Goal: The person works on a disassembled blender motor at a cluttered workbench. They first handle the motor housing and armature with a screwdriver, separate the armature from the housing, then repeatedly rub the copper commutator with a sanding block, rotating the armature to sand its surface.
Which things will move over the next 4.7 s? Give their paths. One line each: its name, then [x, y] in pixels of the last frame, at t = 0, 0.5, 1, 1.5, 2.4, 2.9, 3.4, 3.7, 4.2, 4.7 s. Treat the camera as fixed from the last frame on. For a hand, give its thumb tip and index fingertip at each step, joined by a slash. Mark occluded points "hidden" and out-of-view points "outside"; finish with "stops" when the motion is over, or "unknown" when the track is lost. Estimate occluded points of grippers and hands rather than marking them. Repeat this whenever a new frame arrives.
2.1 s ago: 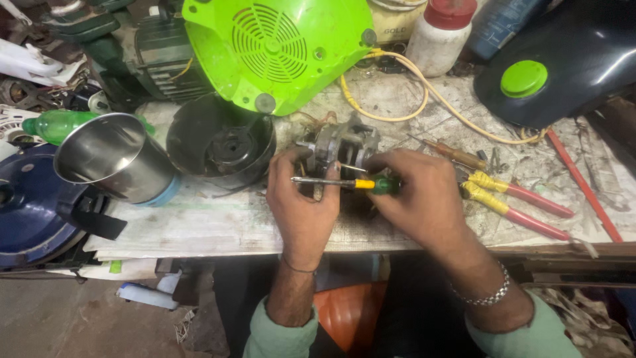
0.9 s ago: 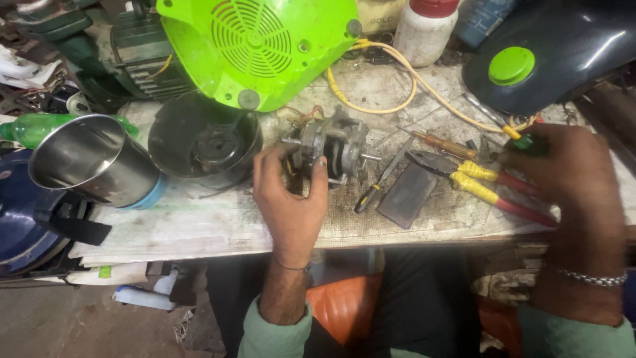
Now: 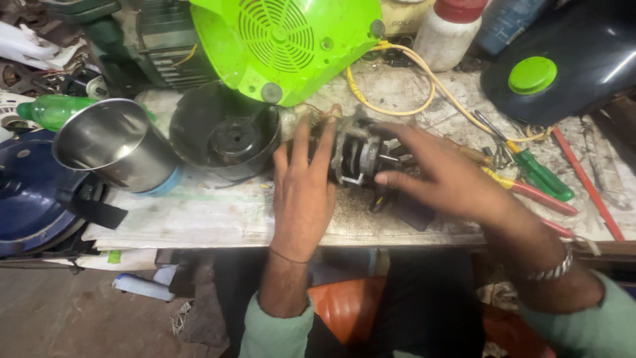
left hand: [324, 183]/[332, 116] [319, 178]/[329, 119] [317, 181]/[323, 121] [315, 179]/[324, 120] [314, 179]/[325, 119] [314, 178]/[324, 119] [313, 179]/[323, 120] [313, 181]/[321, 122] [319, 184]/[323, 122] [339, 191]/[334, 130]
right hand: [378, 183]/[376, 123] [399, 168]/[365, 132] [394, 170]/[357, 132] [384, 176]/[355, 135] [383, 178]/[354, 143] [380, 182]/[350, 150] [383, 177]/[352, 145] [379, 176]/[353, 145] [363, 145]/[355, 130] [387, 113]/[373, 132]

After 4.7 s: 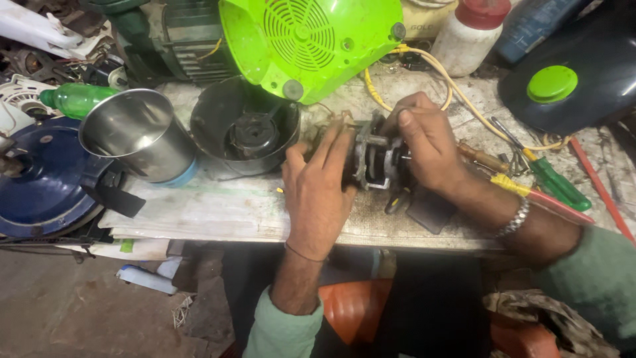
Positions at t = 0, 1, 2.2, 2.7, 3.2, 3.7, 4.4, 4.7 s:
motor armature with metal housing: [378, 157] [381, 153] [385, 155] [374, 156] [382, 153] [424, 171] [439, 179] [447, 170]
stator with copper coils and wires: [353, 154] [360, 152] [363, 152] [351, 155] [360, 155] [399, 167] [413, 175] [419, 174]
metal motor end bracket: hidden hidden hidden [335, 166] [335, 159] [360, 177] [361, 184] [354, 181]
left hand: [349, 191]/[348, 130] [355, 190]/[352, 125] [369, 191]/[360, 123] [352, 196]/[322, 115] [357, 189]/[318, 111] [387, 208]/[345, 108] [384, 212]/[350, 113] [373, 214]/[343, 112]
right hand: [402, 115]/[386, 134] [398, 112]/[390, 119] [398, 85]/[388, 133] [363, 200]/[382, 106] [372, 198]/[386, 110] [419, 217]/[421, 130] [429, 225]/[436, 138] [435, 220]/[444, 128]

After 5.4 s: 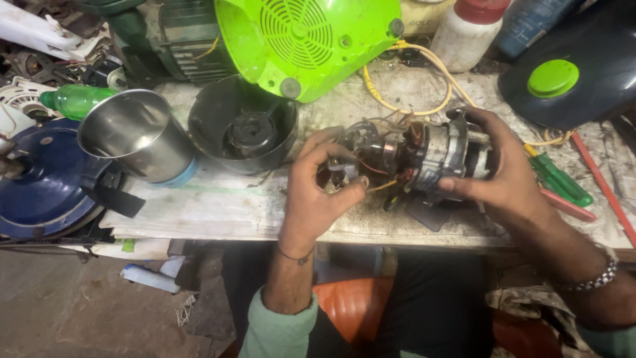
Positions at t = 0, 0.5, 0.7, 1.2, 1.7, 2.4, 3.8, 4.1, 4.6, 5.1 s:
motor armature with metal housing: [457, 156] [440, 163] [439, 163] [447, 168] [448, 169] [444, 176] [404, 173] [406, 178] [402, 190] [402, 194]
stator with copper coils and wires: [428, 157] [414, 160] [413, 159] [421, 163] [422, 164] [419, 171] [382, 158] [382, 163] [377, 173] [372, 166]
metal motor end bracket: [346, 159] [343, 140] [345, 137] [348, 143] [349, 170] [320, 165] stops
left hand: [362, 185]/[355, 161] [335, 152]/[334, 131] [332, 152]/[330, 132] [341, 163]/[338, 134] [373, 178]/[342, 143] [425, 216]/[397, 213] [373, 177]/[374, 149] [375, 187]/[368, 149] [380, 191]/[379, 140] [373, 184]/[373, 136]
right hand: [440, 185]/[460, 111] [427, 191]/[452, 121] [423, 190]/[455, 120] [429, 200]/[464, 128] [432, 198]/[462, 132] [421, 207]/[462, 142] [388, 213]/[429, 134] [394, 216]/[428, 134] [377, 236]/[417, 144] [386, 233]/[417, 145]

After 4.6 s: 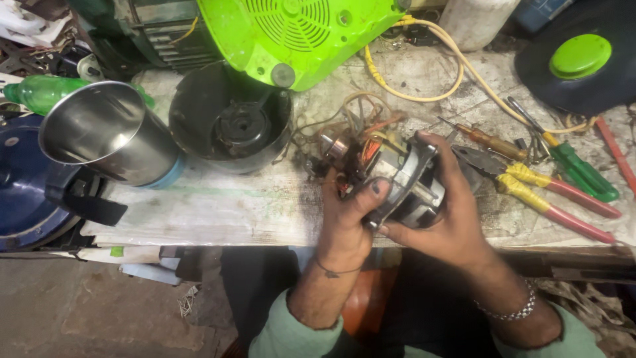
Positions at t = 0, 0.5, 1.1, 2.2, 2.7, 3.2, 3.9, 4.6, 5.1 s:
motor armature with metal housing: [407, 184] [407, 186] [410, 186] [495, 189] [476, 197] [467, 194] [476, 191] [461, 180] [456, 187]
stator with copper coils and wires: [381, 165] [375, 160] [368, 157] [353, 157] [354, 158] [376, 160] [382, 163] [348, 143] [346, 154]
metal motor end bracket: [318, 164] [318, 164] [318, 164] [318, 164] [318, 164] [318, 164] [340, 119] [334, 102] [333, 115]
left hand: [384, 188]/[382, 129] [377, 182]/[375, 126] [365, 173]/[363, 132] [321, 167]/[351, 140] [313, 167]/[361, 143] [358, 172]/[362, 136] [405, 191]/[370, 126] [358, 177]/[331, 112] [383, 217]/[351, 170]
right hand: [380, 231]/[424, 133] [389, 228]/[424, 134] [395, 225]/[429, 134] [464, 212]/[559, 164] [436, 213]/[532, 188] [430, 207]/[520, 180] [441, 208]/[529, 181] [429, 201]/[512, 168] [421, 209]/[511, 174]

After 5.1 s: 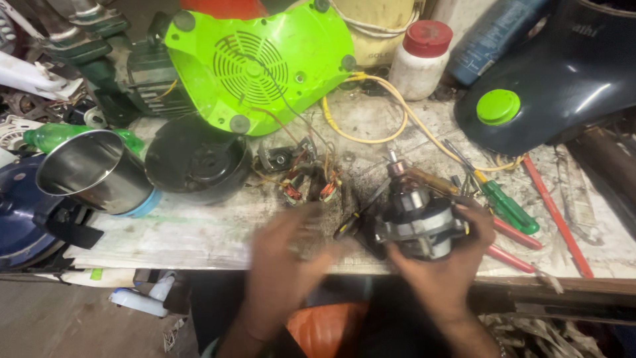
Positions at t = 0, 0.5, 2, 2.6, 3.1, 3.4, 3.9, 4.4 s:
motor armature with metal housing: [417, 221] [436, 219] [389, 224] [339, 197] [331, 201] [327, 178] [339, 202] [353, 210]
small file with black and yellow handle: [357, 215] [357, 215] hidden hidden [392, 186] [416, 166] [408, 165] [408, 165]
left hand: [345, 248]/[318, 204] [454, 275]/[406, 187] [398, 289]/[369, 167] [361, 255]/[319, 146] [332, 247]/[320, 154] [346, 222]/[316, 136] [352, 250]/[317, 161] [366, 238]/[330, 157]
right hand: [390, 241]/[463, 208] [391, 245]/[488, 227] [382, 266]/[430, 155] [401, 242]/[410, 218] [381, 259]/[376, 248] [434, 228]/[413, 199] [397, 314]/[400, 268] [313, 307]/[311, 272]

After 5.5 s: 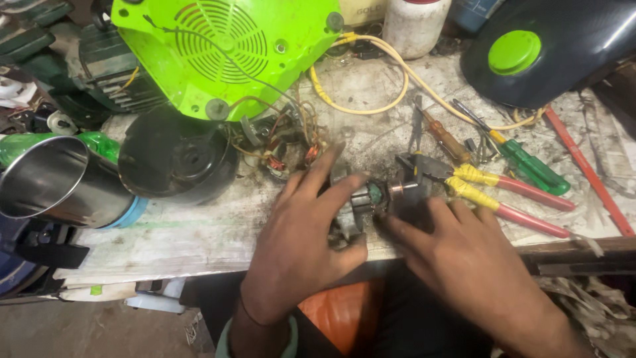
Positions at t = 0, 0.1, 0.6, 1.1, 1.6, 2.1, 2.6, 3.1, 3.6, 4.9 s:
motor armature with metal housing: [353, 201] [352, 199] [375, 199] [399, 186] [394, 195] [397, 196] [393, 193] [386, 192] stops
dark rectangular sanding block: [412, 202] [410, 207] [429, 220] [447, 141] [426, 167] [427, 165] [428, 171] [464, 146] [428, 167] [426, 171]
left hand: [359, 245]/[358, 178] [368, 229]/[354, 171] [382, 217]/[358, 176] [400, 212]/[382, 176] [398, 213]/[378, 182] [398, 218]/[384, 182] [398, 217]/[378, 171] [394, 217]/[371, 171] [391, 214]/[367, 174] [395, 212]/[374, 183]
right hand: [410, 256]/[393, 219] [417, 264]/[396, 229] [454, 272]/[433, 223] [446, 177]/[459, 149] [434, 197]/[438, 175] [431, 197]/[434, 174] [430, 198]/[435, 180] [465, 171]/[467, 153] [437, 200]/[439, 183] [427, 201]/[432, 183]

